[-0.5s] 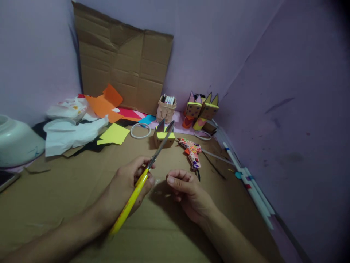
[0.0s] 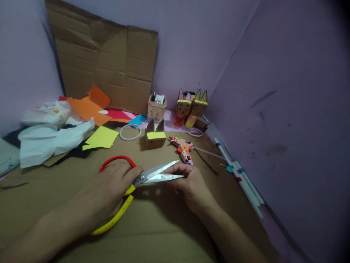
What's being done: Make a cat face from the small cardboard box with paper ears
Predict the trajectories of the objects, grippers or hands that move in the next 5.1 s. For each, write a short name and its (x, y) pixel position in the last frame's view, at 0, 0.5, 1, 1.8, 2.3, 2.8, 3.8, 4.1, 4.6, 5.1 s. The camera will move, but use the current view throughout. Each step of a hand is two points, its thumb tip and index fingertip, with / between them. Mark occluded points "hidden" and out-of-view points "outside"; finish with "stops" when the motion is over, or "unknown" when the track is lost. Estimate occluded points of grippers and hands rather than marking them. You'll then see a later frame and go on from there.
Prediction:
scissors with yellow and red handles: (133, 186) (124, 174) (135, 176) (135, 174) (134, 173) (130, 168) (130, 170) (130, 170) (130, 170) (133, 173)
tiny cardboard piece: (157, 182) (157, 183) (152, 190) (150, 188) (148, 187) (147, 186) (158, 178) (162, 176) (159, 176) (148, 189)
left hand: (126, 187)/(142, 176) (139, 183)/(137, 174) (150, 186)/(146, 175) (148, 186)/(146, 173) (146, 184)/(145, 171) (147, 184)/(144, 169) (145, 183)/(143, 169) (146, 183)/(143, 170) (149, 185)/(143, 170) (149, 188)/(146, 173)
right hand: (163, 182)/(165, 175) (153, 187)/(160, 184) (149, 192)/(149, 192) (152, 189)/(148, 192) (152, 189)/(145, 190) (147, 186)/(146, 188) (158, 178)/(158, 174) (161, 174)/(165, 181) (157, 176)/(164, 172) (148, 192)/(150, 191)

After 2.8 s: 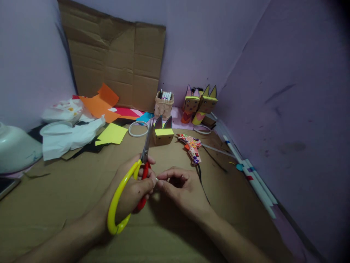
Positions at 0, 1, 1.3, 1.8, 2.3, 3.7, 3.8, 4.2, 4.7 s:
scissors with yellow and red handles: (141, 163) (141, 164) (141, 164) (141, 165) (144, 168) (135, 160) (138, 163) (142, 167) (145, 169)
tiny cardboard piece: (157, 180) (168, 173) (172, 171) (169, 171) (159, 183) (159, 182) (165, 174) (158, 185) (159, 186)
left hand: (157, 178)/(154, 164) (156, 177)/(153, 164) (157, 177)/(153, 165) (159, 179)/(153, 165) (159, 182)/(156, 168) (160, 176)/(150, 162) (160, 179)/(153, 164) (161, 184)/(156, 167) (162, 185)/(158, 169)
right hand: (157, 180)/(156, 182) (169, 173)/(168, 169) (171, 169)/(175, 176) (167, 170)/(173, 168) (159, 186)/(161, 185) (155, 185)/(165, 181) (161, 176)/(166, 177) (156, 187)/(159, 186) (158, 187)/(161, 189)

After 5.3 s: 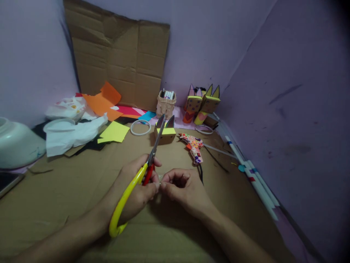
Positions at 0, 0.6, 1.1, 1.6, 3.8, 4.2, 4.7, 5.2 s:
tiny cardboard piece: (160, 184) (161, 183) (168, 177) (181, 168) (178, 167) (164, 182) (161, 185) (160, 184)
left hand: (163, 182)/(159, 167) (163, 182)/(159, 167) (158, 176)/(158, 167) unknown
right hand: (160, 185)/(162, 187) (159, 184)/(163, 186) (167, 179)/(169, 180) (181, 166)/(182, 170) (177, 167)/(178, 171) (163, 183)/(165, 185) (159, 187)/(163, 188) (156, 188)/(162, 188)

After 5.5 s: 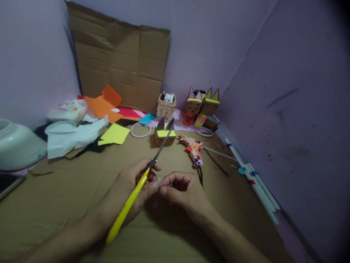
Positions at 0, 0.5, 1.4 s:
scissors with yellow and red handles: (147, 173) (148, 174) (150, 187)
tiny cardboard piece: (159, 188) (161, 187) (178, 173)
left hand: (159, 179)/(157, 172) (160, 181)/(158, 174) (141, 193)/(161, 174)
right hand: (155, 192)/(161, 190) (154, 191)/(162, 190) (178, 180)/(178, 179)

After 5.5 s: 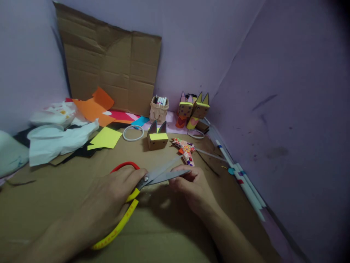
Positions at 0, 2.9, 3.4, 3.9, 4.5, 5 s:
scissors with yellow and red handles: (137, 189) (135, 194) hidden hidden (127, 179) (128, 180)
left hand: (126, 195)/(147, 177) (126, 199)/(147, 190) unknown
right hand: (169, 181)/(169, 182) (176, 192)/(172, 187) (175, 190)/(171, 185) (168, 181)/(170, 182) stops

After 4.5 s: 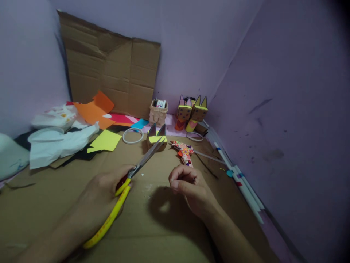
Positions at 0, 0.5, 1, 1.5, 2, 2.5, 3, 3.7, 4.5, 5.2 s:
scissors with yellow and red handles: (127, 182) (128, 182) (129, 183) (130, 184) (130, 183) (131, 183) (130, 186) (138, 186) stops
tiny cardboard piece: (171, 183) (170, 181) (169, 181) (169, 176) (167, 179) (168, 182) (159, 195) (150, 206) (149, 205) (150, 202)
right hand: (170, 186)/(172, 184) (168, 184)/(171, 183) (169, 183)/(169, 186) (169, 175)/(166, 181) (165, 182)/(167, 181) (166, 183)/(169, 183) (155, 201)/(162, 201) (139, 224)/(151, 215) (139, 221)/(150, 214) (143, 217)/(148, 210)

